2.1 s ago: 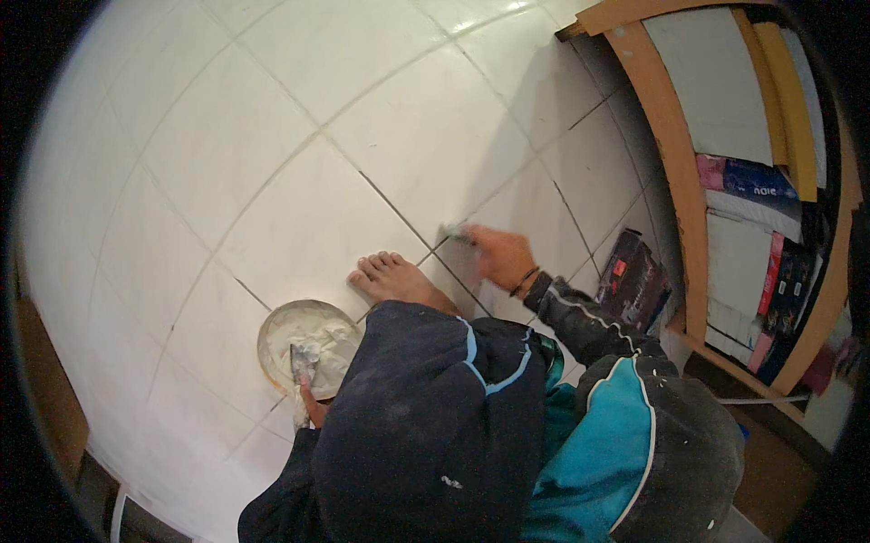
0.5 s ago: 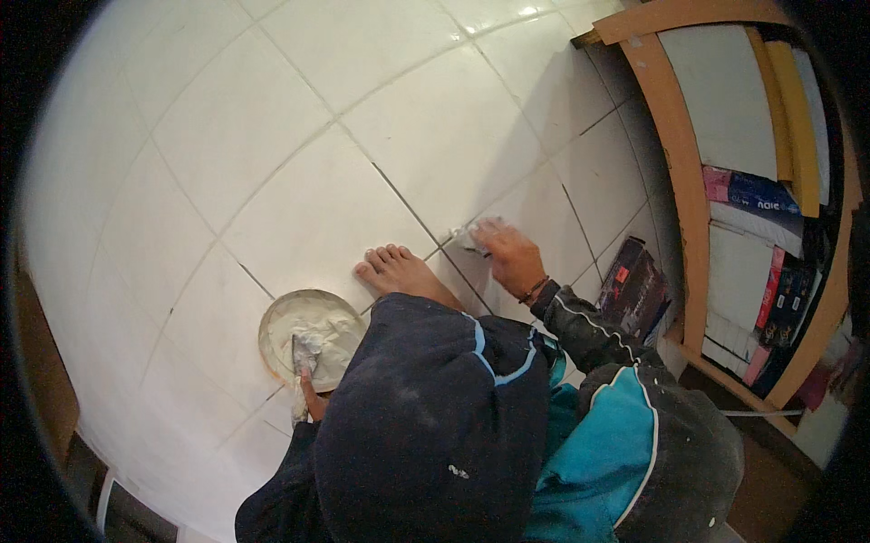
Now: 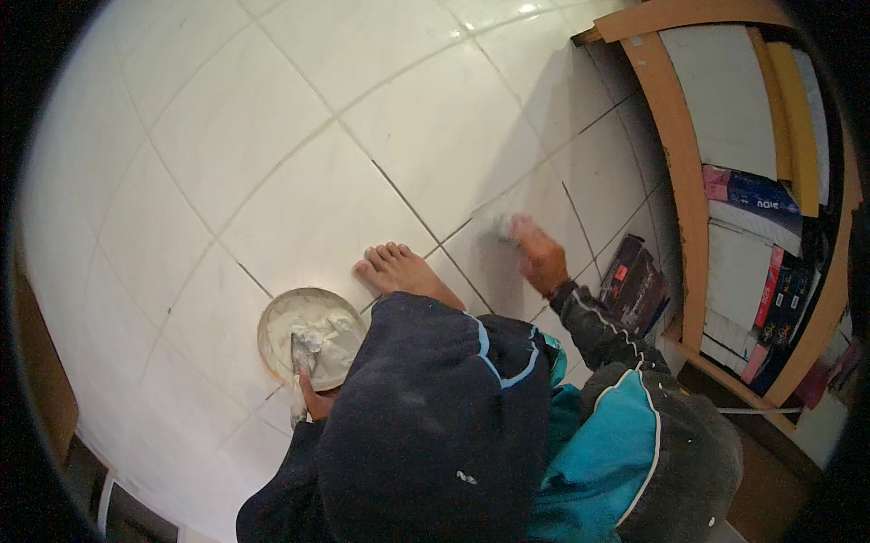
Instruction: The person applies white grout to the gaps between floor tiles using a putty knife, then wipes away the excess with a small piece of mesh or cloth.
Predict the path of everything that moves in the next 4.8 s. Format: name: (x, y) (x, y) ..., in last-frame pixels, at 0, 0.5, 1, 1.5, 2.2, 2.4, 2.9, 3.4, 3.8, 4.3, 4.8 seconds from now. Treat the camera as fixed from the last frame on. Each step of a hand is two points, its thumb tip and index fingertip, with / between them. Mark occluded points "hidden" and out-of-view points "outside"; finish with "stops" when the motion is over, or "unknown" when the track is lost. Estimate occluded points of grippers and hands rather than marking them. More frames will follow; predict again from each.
round bowl of white grout: (311, 338) (311, 337) (312, 340) (311, 344) (310, 344) (310, 345) (310, 349) (312, 341) (310, 331) (343, 295) (348, 287)
putty knife with grout-covered handle: (302, 371) (301, 369) (302, 373) (303, 378) (302, 376) (302, 378) (302, 380) (301, 371) (300, 351) (312, 330) (312, 303)
flat grout-smeared scraper: (504, 227) (467, 254) (500, 231) (483, 212) (484, 253) (471, 205) (468, 234) (466, 193) (470, 237) (570, 241) (434, 262)
left hand: (307, 362)/(313, 358) (310, 362)/(317, 359) (312, 363)/(320, 361) (307, 370)/(315, 369) (387, 267)/(385, 274) (381, 273)/(373, 280) (373, 273)/(364, 258) (378, 264)/(383, 268) (376, 259)/(380, 262) (321, 328)/(321, 315) (324, 302)/(313, 281)
right hand: (527, 245)/(512, 220) (482, 274)/(467, 249) (519, 250)/(502, 235) (502, 239)/(490, 216) (505, 269)/(485, 252) (491, 240)/(477, 212) (496, 257)/(473, 240) (500, 215)/(479, 192) (498, 249)/(476, 232) (568, 254)/(570, 233) (447, 268)/(451, 240)

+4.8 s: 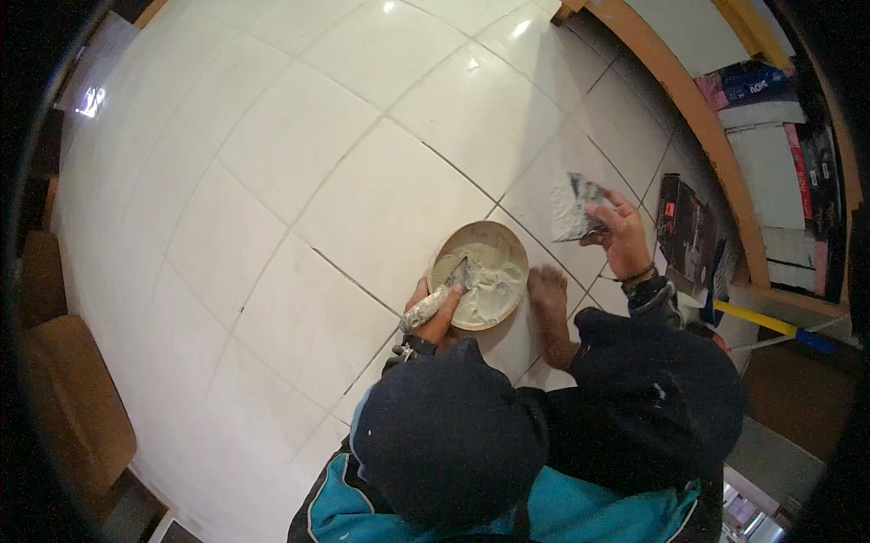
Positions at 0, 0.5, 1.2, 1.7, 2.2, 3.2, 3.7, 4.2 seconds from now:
putty knife with grout-covered handle: (440, 296) (450, 285) (490, 300) (472, 306) (483, 314) (468, 298) (459, 305) (400, 370)
flat grout-smeared scraper: (578, 208) (560, 215) (535, 215) (534, 237) (517, 265) (537, 201) (465, 128) (442, 146)
left hand: (457, 290)/(438, 275) (424, 306)/(426, 306) (484, 314)/(465, 312) (466, 340)/(453, 327) (468, 344)/(464, 324) (445, 316)/(433, 313) (435, 312)/(429, 310) (365, 405)/(357, 399)
right hand: (593, 205)/(586, 187) (571, 213)/(564, 201) (544, 214)/(536, 201) (549, 229)/(536, 218) (533, 262)/(510, 247) (548, 203)/(536, 187) (472, 127)/(459, 119) (469, 148)/(443, 144)

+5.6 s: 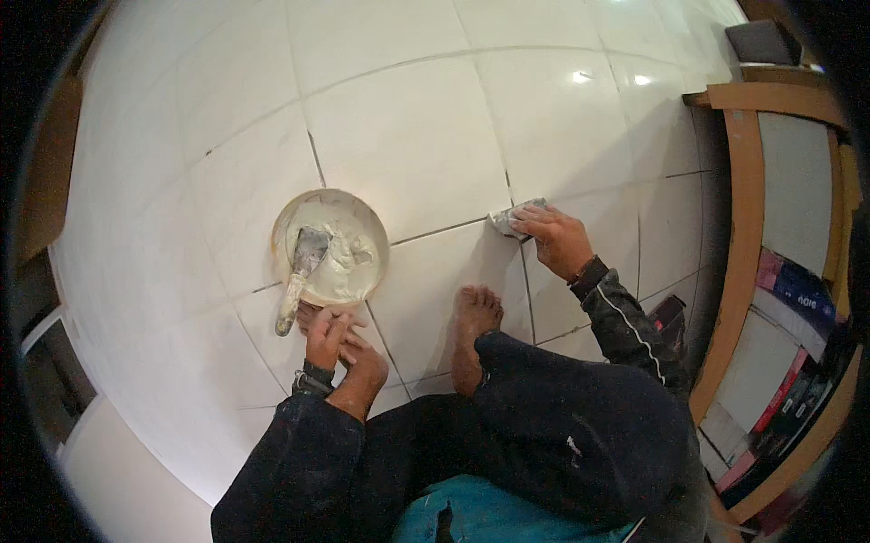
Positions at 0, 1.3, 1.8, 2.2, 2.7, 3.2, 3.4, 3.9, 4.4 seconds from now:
flat grout-smeared scraper: (517, 219) (499, 179) (517, 221) (509, 252) (461, 172) (535, 273) (552, 261) (517, 148) (471, 63)
right hand: (537, 228)/(516, 218) (519, 188)/(500, 179) (540, 239)/(523, 221) (528, 266)/(511, 253) (487, 180)/(467, 173) (550, 287)/(535, 278) (561, 276)/(554, 254) (527, 165)/(522, 144) (494, 69)/(478, 57)

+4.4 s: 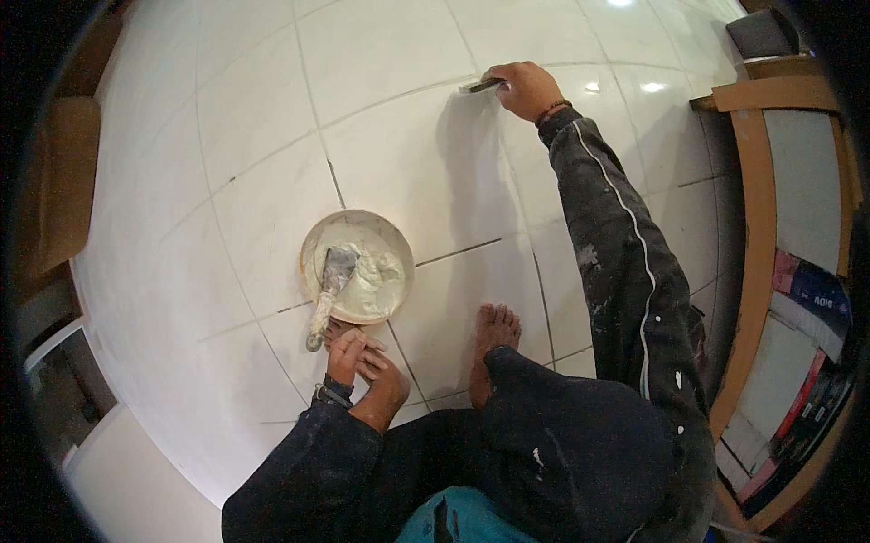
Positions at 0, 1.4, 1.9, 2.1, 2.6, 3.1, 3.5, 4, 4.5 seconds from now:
flat grout-smeared scraper: (481, 86) (543, 261) (635, 226) (647, 203) (607, 204) (648, 207) (618, 199) (548, 235) (588, 229)
right hand: (503, 89)/(487, 79) (551, 271)/(549, 252) (638, 241)/(643, 223) (655, 222)/(653, 198) (622, 228)/(609, 206) (653, 221)/(653, 200) (622, 221)/(621, 196) (562, 262)/(555, 236) (593, 246)/(593, 221)

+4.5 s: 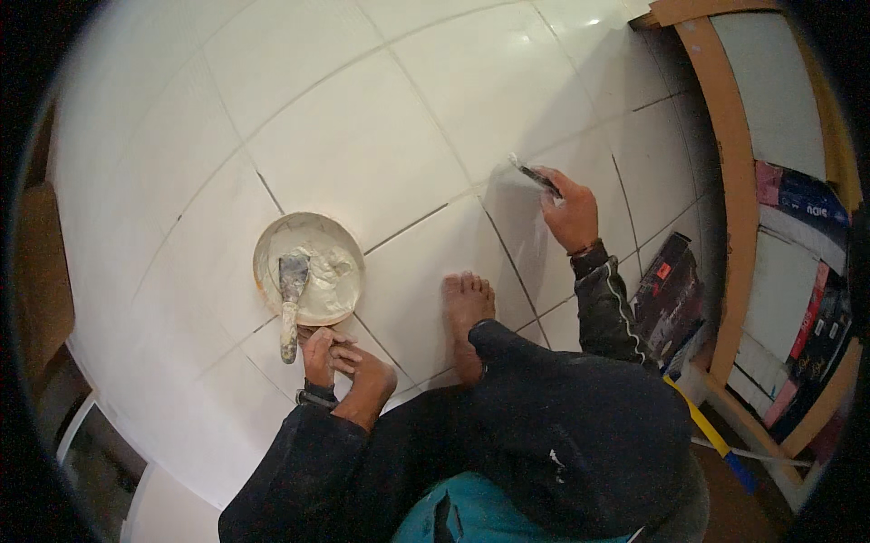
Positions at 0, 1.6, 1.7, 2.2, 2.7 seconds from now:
round bowl of white grout: (309, 269) (309, 269) (309, 269) (321, 324) (301, 380)
putty knife with grout-covered handle: (290, 305) (290, 305) (290, 305) (281, 362) (283, 401)
flat grout-smeared scraper: (533, 175) (325, 185) (318, 162) (272, 156) (270, 145)
left hand: (323, 332)/(338, 338) (340, 371)/(348, 364) (338, 355)/(344, 349) (314, 374)/(318, 375) (336, 420)/(343, 416)
right hand: (544, 193)/(537, 166) (336, 186)/(328, 170) (322, 168)/(313, 150) (295, 145)/(263, 154) (286, 135)/(267, 140)

